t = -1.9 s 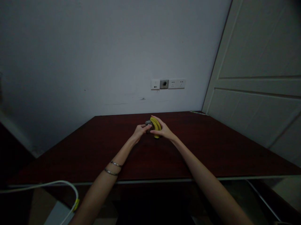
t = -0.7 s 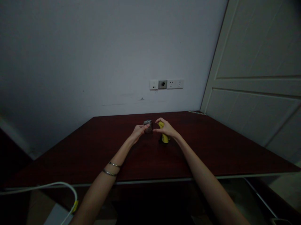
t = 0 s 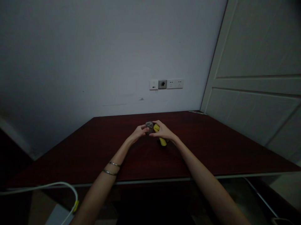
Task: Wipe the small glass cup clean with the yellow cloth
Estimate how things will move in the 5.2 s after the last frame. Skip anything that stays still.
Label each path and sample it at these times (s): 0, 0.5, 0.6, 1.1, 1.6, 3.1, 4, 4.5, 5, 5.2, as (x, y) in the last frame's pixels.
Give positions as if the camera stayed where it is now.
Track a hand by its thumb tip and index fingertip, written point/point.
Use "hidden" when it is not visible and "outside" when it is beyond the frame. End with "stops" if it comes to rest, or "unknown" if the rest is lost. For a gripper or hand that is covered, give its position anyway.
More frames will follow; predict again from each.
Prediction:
yellow cloth: (161, 136) (163, 137) (163, 137) (164, 132) (161, 129) (157, 129) (156, 125) stops
left hand: (150, 128)/(152, 127) (153, 137)/(152, 123) (154, 136)/(152, 124) (151, 133)/(147, 122) (156, 141)/(154, 126) (154, 137)/(149, 123) (155, 140)/(153, 125) (156, 140)/(154, 125) (156, 137)/(152, 124) (155, 137)/(151, 124)
right hand: (151, 135)/(151, 123) (152, 127)/(154, 131) (152, 127)/(153, 131) (159, 123)/(160, 121) (159, 123)/(161, 119) (155, 122)/(153, 119) (152, 125)/(150, 124) (152, 124)/(150, 124) (154, 126)/(151, 124) (154, 126)/(150, 121)

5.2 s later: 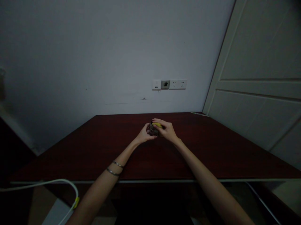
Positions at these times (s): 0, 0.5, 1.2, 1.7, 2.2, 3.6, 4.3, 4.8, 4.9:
yellow cloth: (158, 126) (154, 125) (156, 125) (154, 126) hidden (157, 132) (154, 126) stops
right hand: (156, 126)/(152, 122) (154, 128)/(151, 121) (154, 125)/(151, 119) (153, 127)/(150, 121) (151, 129)/(148, 123) (156, 127)/(154, 121) (154, 130)/(150, 124) (153, 130)/(150, 126) (153, 132)/(149, 128)

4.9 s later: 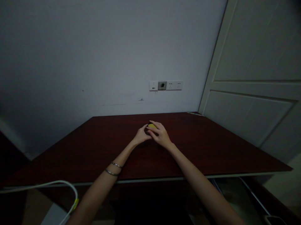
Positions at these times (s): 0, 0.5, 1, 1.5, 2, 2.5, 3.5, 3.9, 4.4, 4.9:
yellow cloth: (152, 126) (159, 130) (161, 133) (159, 135) (159, 136) (160, 136) (155, 125) (152, 126) (154, 131) (151, 127)
left hand: (154, 137)/(152, 125) (155, 137)/(154, 125) (151, 129)/(152, 127) (151, 128)/(152, 128) (151, 135)/(149, 122) (152, 137)/(150, 125) stops
right hand: (150, 132)/(147, 127) (158, 122)/(157, 117) (154, 133)/(155, 119) (150, 137)/(152, 121) (150, 136)/(152, 124) (152, 134)/(152, 125) (152, 122)/(151, 119) (150, 126)/(147, 122) (151, 123)/(148, 121) (150, 126)/(148, 122)

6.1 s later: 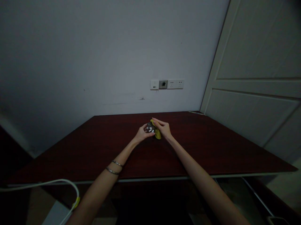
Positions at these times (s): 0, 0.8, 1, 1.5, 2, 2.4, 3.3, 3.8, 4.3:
yellow cloth: (157, 130) (156, 130) (157, 130) (152, 125) (153, 125) (159, 134) (155, 129) (156, 130) (155, 127)
left hand: (155, 134)/(152, 125) (154, 133)/(152, 123) (154, 134)/(152, 124) (154, 135)/(152, 124) (155, 137)/(153, 125) (156, 138)/(154, 125) (154, 132)/(153, 125) (154, 131)/(152, 124) (151, 128)/(151, 125)
right hand: (154, 122)/(152, 119) (153, 123)/(152, 119) (154, 123)/(152, 119) (150, 128)/(148, 124) (150, 127)/(148, 124) (153, 124)/(151, 122) (152, 125)/(150, 121) (153, 123)/(152, 120) (150, 130)/(152, 116)

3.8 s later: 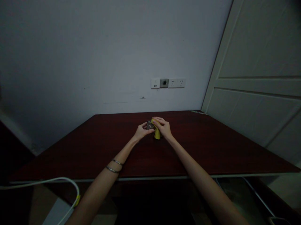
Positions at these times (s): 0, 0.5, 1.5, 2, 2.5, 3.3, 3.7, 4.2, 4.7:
left hand: (154, 130)/(152, 123) (152, 127)/(152, 124) (154, 133)/(153, 123) (154, 131)/(152, 123) (155, 132)/(153, 123) (156, 133)/(153, 122) stops
right hand: (154, 122)/(153, 119) (151, 129)/(152, 115) (152, 125)/(152, 121) (153, 124)/(152, 119) (154, 124)/(151, 120) (156, 122)/(152, 119) (154, 123)/(151, 120) stops

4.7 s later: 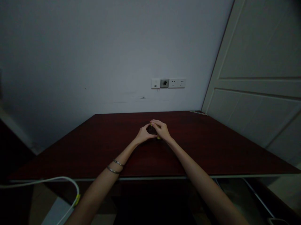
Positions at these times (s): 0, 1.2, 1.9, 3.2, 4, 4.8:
yellow cloth: (157, 132) (151, 124) (155, 130) (157, 129) (157, 132) (158, 131)
left hand: (156, 136)/(153, 124) (153, 131)/(151, 123) (154, 131)/(151, 123) (147, 122)/(153, 126) (154, 133)/(150, 122) (155, 135)/(151, 123)
right hand: (153, 124)/(150, 122) (151, 128)/(147, 123) (154, 124)/(151, 120) (150, 131)/(153, 118) (155, 121)/(152, 121) (155, 121)/(155, 121)

